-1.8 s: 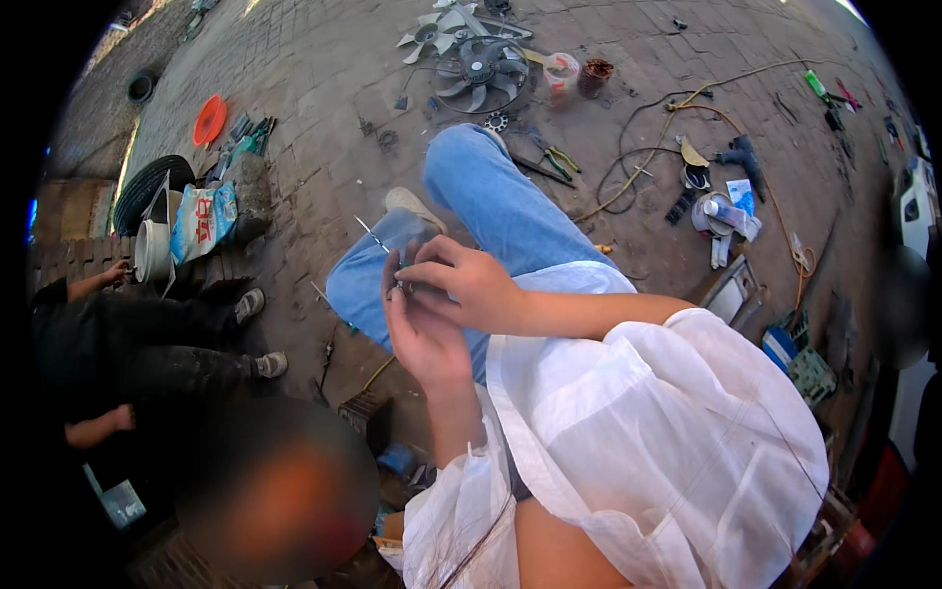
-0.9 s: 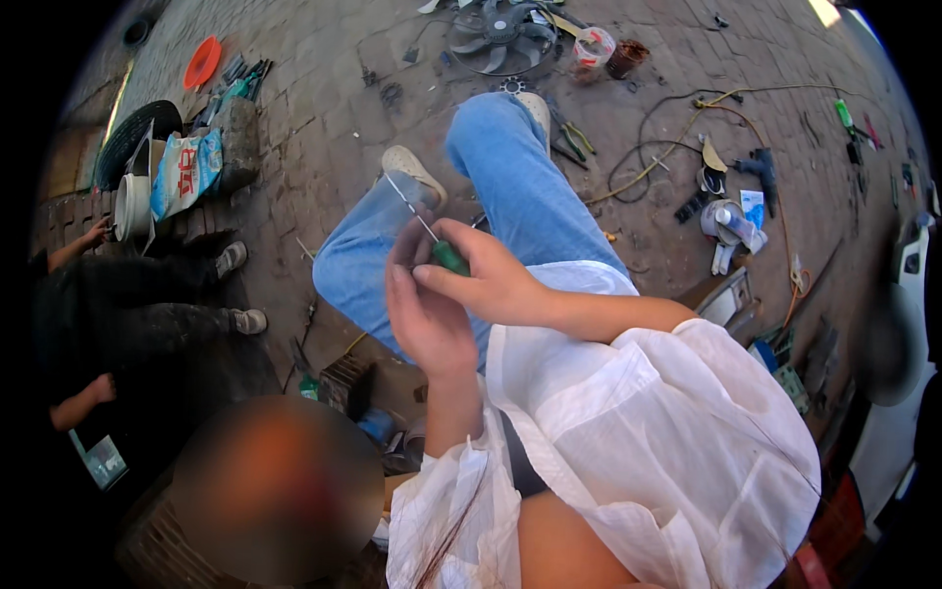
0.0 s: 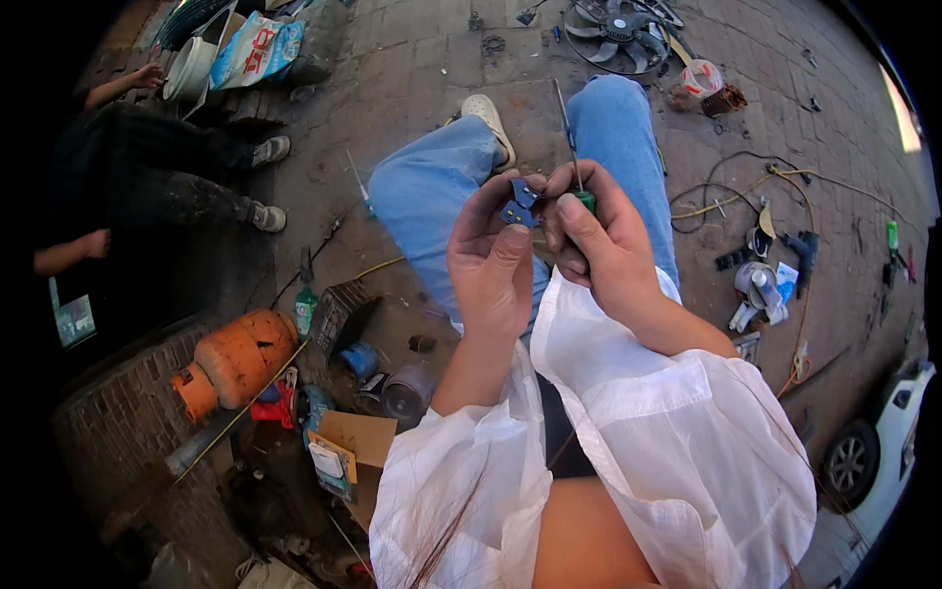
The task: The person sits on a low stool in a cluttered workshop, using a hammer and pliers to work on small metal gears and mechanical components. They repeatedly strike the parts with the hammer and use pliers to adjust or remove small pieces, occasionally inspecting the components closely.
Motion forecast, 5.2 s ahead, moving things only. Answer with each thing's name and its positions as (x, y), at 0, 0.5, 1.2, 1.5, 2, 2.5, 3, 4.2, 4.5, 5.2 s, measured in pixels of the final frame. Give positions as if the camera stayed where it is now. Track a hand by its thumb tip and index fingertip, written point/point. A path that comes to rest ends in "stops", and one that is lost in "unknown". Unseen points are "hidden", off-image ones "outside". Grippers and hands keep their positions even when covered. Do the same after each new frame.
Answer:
green-handled screwdriver: (578, 174) (560, 237) (558, 226) (548, 231) (536, 207) (565, 219) (542, 219) (552, 228) stops
small black mechanical part: (520, 203) (470, 208) (469, 202) (461, 202) (463, 188) (464, 189) (457, 191) (467, 197) stops
left hand: (518, 237)/(500, 175) (473, 240)/(451, 178) (475, 228)/(449, 179) (477, 220)/(446, 178) (484, 203)/(461, 165) (474, 205)/(452, 170) (467, 205)/(450, 169) (475, 207)/(459, 177) stops
right hand: (565, 200)/(553, 195) (571, 259)/(553, 230) (569, 247)/(550, 210) (555, 256)/(535, 209) (552, 236)/(535, 195) (570, 240)/(551, 191) (565, 254)/(541, 207) (573, 260)/(552, 215) (569, 262)/(550, 217) (565, 262)/(545, 217)

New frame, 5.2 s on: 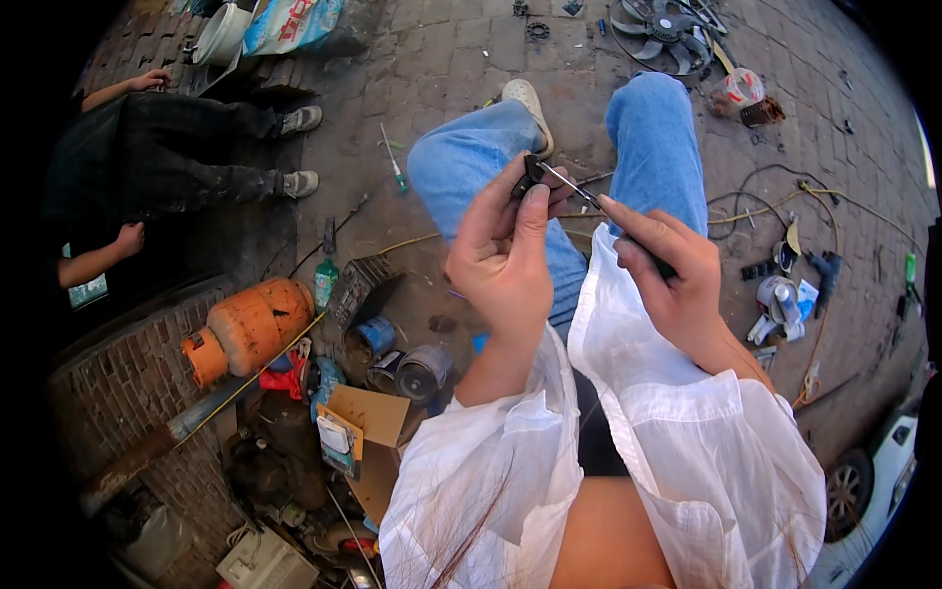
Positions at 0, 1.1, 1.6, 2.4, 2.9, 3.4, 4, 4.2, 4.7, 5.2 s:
green-handled screwdriver: (606, 211) (590, 88) (580, 101) (576, 101) (582, 102) (574, 97) (571, 98) (571, 99) (581, 99) (582, 99)
small black mechanical part: (528, 174) (564, 99) (568, 107) (568, 108) (571, 109) (567, 102) stops
left hand: (537, 186)/(517, 155) (564, 98)/(562, 100) (565, 106)/(561, 106) (565, 108)/(561, 112) (565, 111)/(562, 113) (565, 102)/(561, 104) stops
right hand: (619, 250)/(607, 201) (595, 90)/(588, 87) (584, 103)/(580, 101) (585, 109)/(580, 104) (582, 98)/(579, 102) (576, 98)/(571, 97) (577, 103)/(575, 105) (575, 100)/(571, 101) (582, 96)/(579, 101) (583, 99)/(581, 98)

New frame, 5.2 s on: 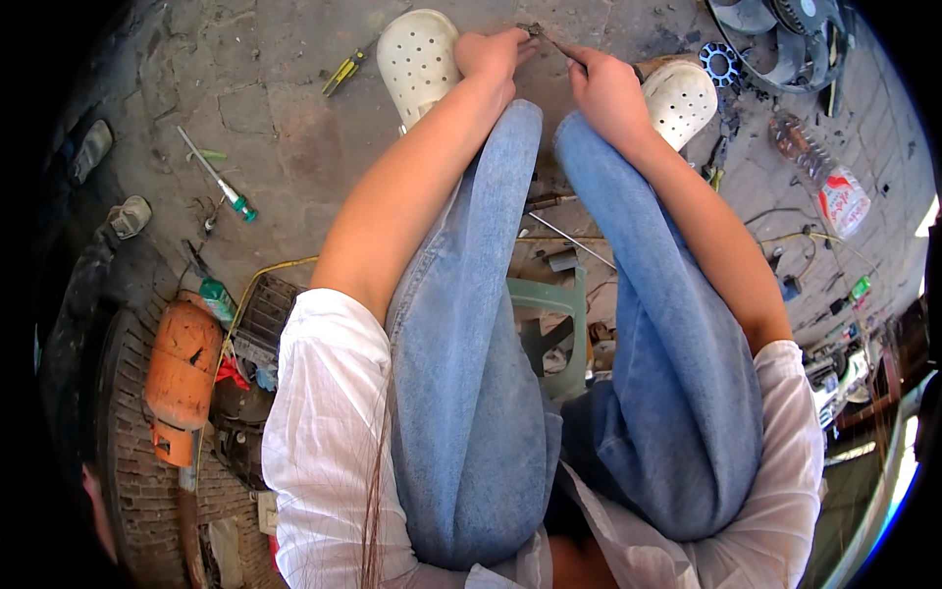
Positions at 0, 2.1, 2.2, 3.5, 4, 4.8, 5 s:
right hand: (572, 64)/(565, 49) (572, 44)/(563, 44) (577, 45)/(565, 46) (573, 57)/(568, 45) (585, 59)/(577, 46) (576, 62)/(569, 48) (575, 63)/(568, 49)

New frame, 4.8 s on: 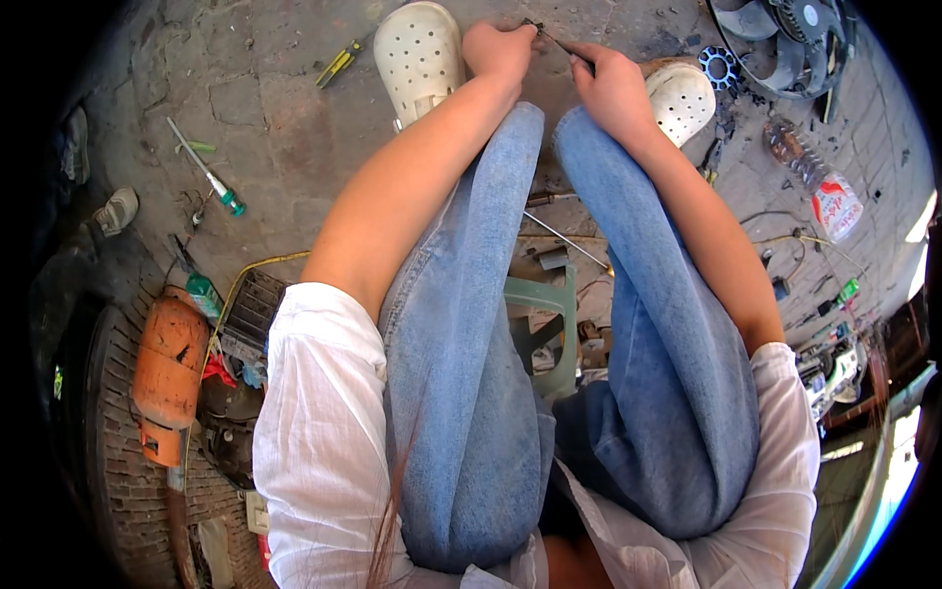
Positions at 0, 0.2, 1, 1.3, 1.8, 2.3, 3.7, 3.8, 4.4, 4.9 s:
green-handled screwdriver: (571, 53) (570, 53) (566, 54) (557, 47) (565, 53) (564, 51) (547, 39) (549, 43) (593, 29) (590, 37)
small black mechanical part: (536, 25) (538, 26) (540, 27) (539, 27) (539, 27) (538, 27) (536, 24) (537, 28) (564, 35) (556, 47)
left hand: (531, 27)/(528, 32) (532, 27)/(531, 34) (532, 29)/(531, 33) (529, 29)/(526, 30) (528, 27)/(529, 30) (528, 27)/(527, 28) (523, 25)/(522, 27) (522, 26)/(521, 29) (561, 41)/(557, 31) (546, 42)/(546, 47)
right hand: (575, 60)/(568, 45) (574, 61)/(567, 46) (574, 69)/(567, 52) (573, 75)/(562, 51) (573, 67)/(564, 48) (574, 69)/(563, 48) (562, 72)/(558, 46) (560, 70)/(557, 45) (571, 41)/(580, 38) (572, 43)/(578, 48)

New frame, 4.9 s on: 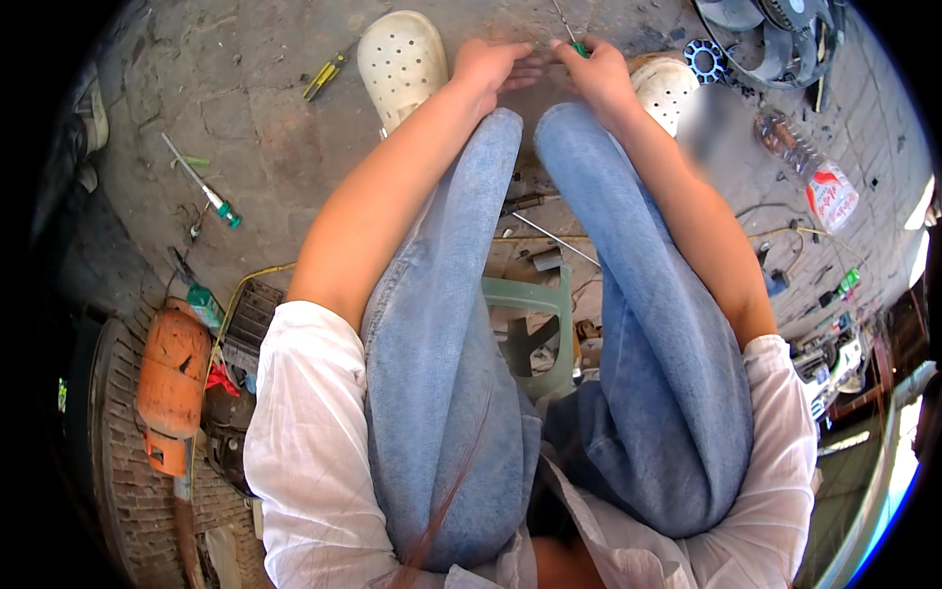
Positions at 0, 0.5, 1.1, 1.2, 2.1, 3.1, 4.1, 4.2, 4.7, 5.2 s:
green-handled screwdriver: (573, 37) (562, 64) (568, 62) (565, 62) (555, 59) (560, 65) (559, 63) (558, 62) (549, 63) (547, 55)
small black mechanical part: (539, 49) (523, 38) stops
right hand: (554, 44)/(561, 49) (567, 77)/(563, 55) (574, 76)/(567, 57) (574, 75)/(567, 55) (558, 72)/(552, 53) (561, 73)/(555, 54) (560, 73)/(556, 57) (562, 73)/(556, 56) (556, 79)/(548, 65) (552, 61)/(545, 54)

